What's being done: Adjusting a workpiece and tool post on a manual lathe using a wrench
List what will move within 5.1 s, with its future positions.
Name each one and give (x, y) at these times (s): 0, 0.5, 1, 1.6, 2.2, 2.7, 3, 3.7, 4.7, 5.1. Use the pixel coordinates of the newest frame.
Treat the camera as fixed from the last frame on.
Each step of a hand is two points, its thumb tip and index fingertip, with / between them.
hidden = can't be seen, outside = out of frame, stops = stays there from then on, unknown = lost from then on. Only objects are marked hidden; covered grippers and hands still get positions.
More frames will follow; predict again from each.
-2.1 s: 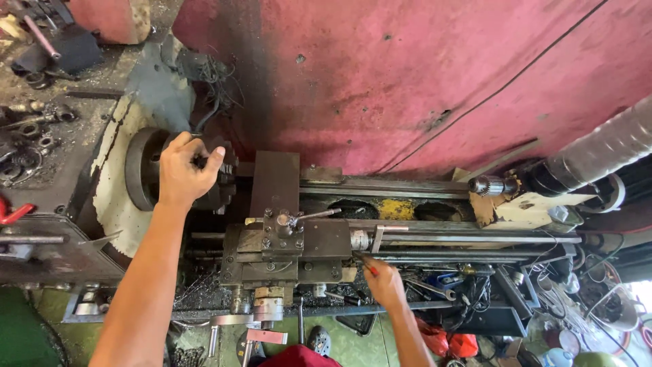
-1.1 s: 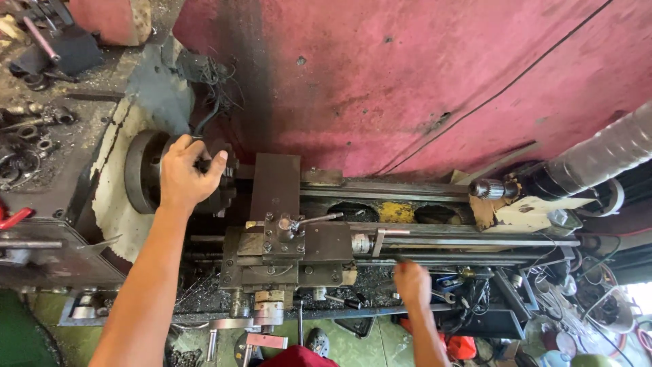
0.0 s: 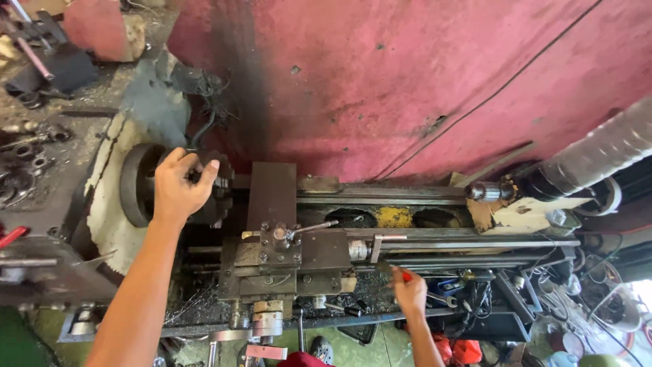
red-handled paintbrush: (396, 271) (380, 268) (415, 272) (426, 288) (440, 244) (405, 219) (349, 182) (221, 160) (218, 171) (206, 185)
left hand: (214, 162)/(196, 180) (211, 159)/(196, 179) (297, 197)/(285, 209) (388, 256)/(401, 231) (387, 259)/(374, 252) (364, 211)/(369, 197) (341, 200)/(352, 175) (223, 143)/(216, 150) (219, 158)/(203, 168) (206, 179)/(202, 184)
right hand: (396, 269)/(393, 271) (377, 264)/(373, 272) (416, 271)/(416, 282) (425, 282)/(421, 284) (446, 249)/(443, 243) (409, 229)/(409, 215) (351, 195)/(353, 179) (373, 241)/(388, 211) (388, 243)/(377, 234) (393, 266)/(387, 265)

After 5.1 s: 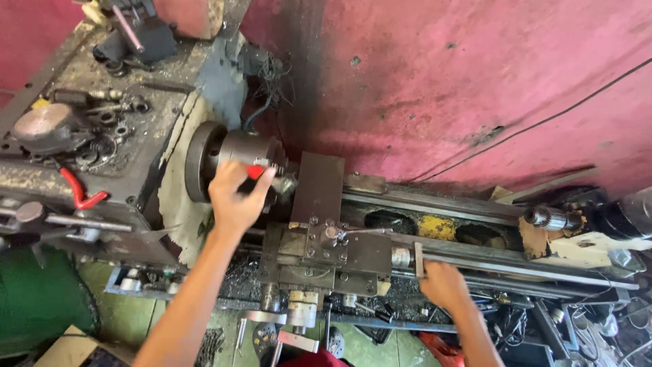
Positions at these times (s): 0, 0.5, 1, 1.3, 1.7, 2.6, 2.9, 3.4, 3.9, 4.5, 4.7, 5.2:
red-handled paintbrush: (270, 177) (265, 234) (239, 239) (240, 235) (247, 231) (265, 221) (242, 235) (240, 247) (239, 266) (238, 256) (232, 258) (235, 253)
left hand: (272, 172)/(266, 176) (262, 225)/(263, 239) (237, 229)/(236, 239) (233, 228)/(232, 240) (239, 219)/(242, 232) (254, 213)/(255, 220) (232, 228)/(231, 231) (228, 238)/(231, 246) (227, 260)/(227, 263) (233, 245)/(234, 257) (220, 250)/(221, 256) (221, 241)/(224, 250)
right hand: (433, 282)/(425, 280) (435, 273)/(416, 254) (419, 279)/(417, 272) (432, 254)/(418, 238) (421, 256)/(418, 238) (440, 270)/(426, 253) (430, 258)/(429, 251) (429, 257)/(421, 248) (429, 257)/(421, 248) (417, 252)/(421, 254) (419, 281)/(420, 274) (414, 277)/(412, 260)

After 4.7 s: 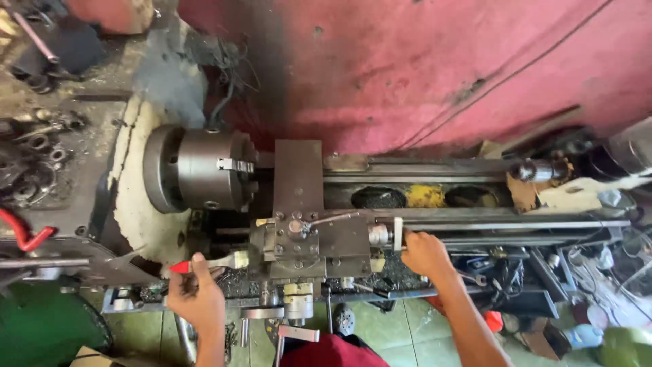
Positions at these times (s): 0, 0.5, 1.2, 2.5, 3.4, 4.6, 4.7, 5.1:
red-handled paintbrush: (214, 263) (215, 258) (232, 236) (226, 231) (231, 225) (242, 202) (277, 190) (377, 148)
left hand: (199, 258)/(202, 263) (198, 249)/(203, 256) (220, 232)/(225, 236) (214, 228)/(215, 232) (223, 218)/(221, 224) (255, 200)/(245, 196) (297, 181)/(288, 170) (339, 178)/(337, 153)
right hand: (411, 252)/(412, 244) (406, 247)/(403, 230) (418, 236)/(417, 233) (408, 253)/(408, 254) (390, 243)/(396, 232) (354, 171)/(349, 165) (330, 184)/(334, 132) (394, 133)/(395, 134)

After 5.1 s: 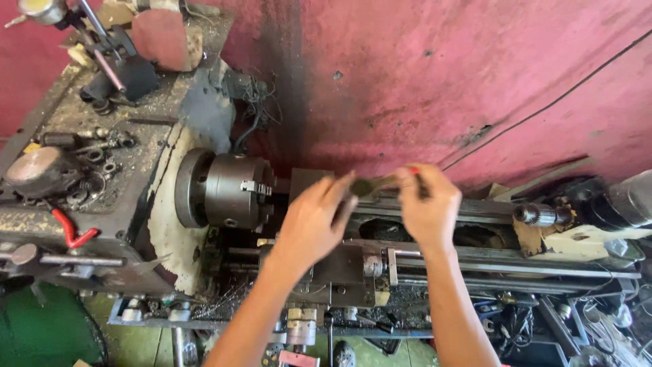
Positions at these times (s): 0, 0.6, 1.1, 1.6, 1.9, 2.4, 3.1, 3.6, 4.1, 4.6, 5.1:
red-handled paintbrush: (387, 180) (372, 214) (386, 217) (377, 224) (373, 229) (400, 222) (423, 223) (419, 237) (450, 233) (421, 236) (416, 240)
left hand: (351, 204)/(351, 183) (361, 238)/(341, 254) (353, 234)/(336, 238) (353, 233)/(334, 238) (353, 232)/(336, 237) (355, 235)/(335, 240) (353, 235)/(332, 241) stops
right hand: (402, 168)/(404, 170) (384, 201)/(381, 207) (387, 212)/(392, 214) (380, 223)/(384, 226) (376, 230)/(378, 231) (400, 224)/(408, 228) (421, 225)/(429, 230) (425, 237)/(428, 237) (448, 234)/(457, 239) (428, 235)/(427, 237) (423, 238)/(422, 245)

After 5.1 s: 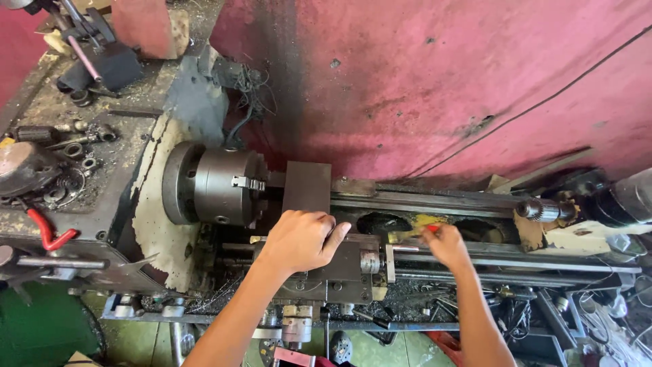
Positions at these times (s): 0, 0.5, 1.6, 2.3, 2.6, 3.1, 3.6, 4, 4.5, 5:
red-handled paintbrush: (413, 233) (449, 230) (437, 233) (446, 241) (444, 236) (354, 195) (365, 191) (412, 195) (354, 190) (431, 198)
right hand: (420, 231)/(419, 238) (448, 229)/(455, 240) (439, 229)/(442, 238) (447, 240)/(452, 243) (446, 234)/(453, 236) (357, 193)/(358, 197) (366, 189)/(368, 194) (412, 203)/(417, 206) (360, 188)/(359, 194) (430, 206)/(438, 207)

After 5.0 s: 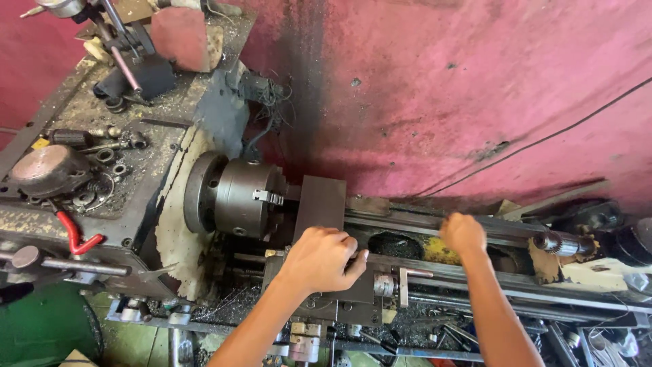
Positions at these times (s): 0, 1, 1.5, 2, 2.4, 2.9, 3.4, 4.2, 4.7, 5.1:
red-handled paintbrush: (444, 221) (412, 205) (447, 210) (416, 206) (454, 215) (439, 208) (415, 208) (418, 211) (448, 218) (403, 210)
right hand: (443, 230)/(451, 231) (422, 202)/(425, 208) (455, 208)/(457, 214) (420, 204)/(419, 211) (459, 213)/(465, 222) (442, 203)/(446, 211) (415, 207)/(415, 214) (420, 209)/(418, 216) (452, 219)/(456, 227) (403, 209)/(406, 219)

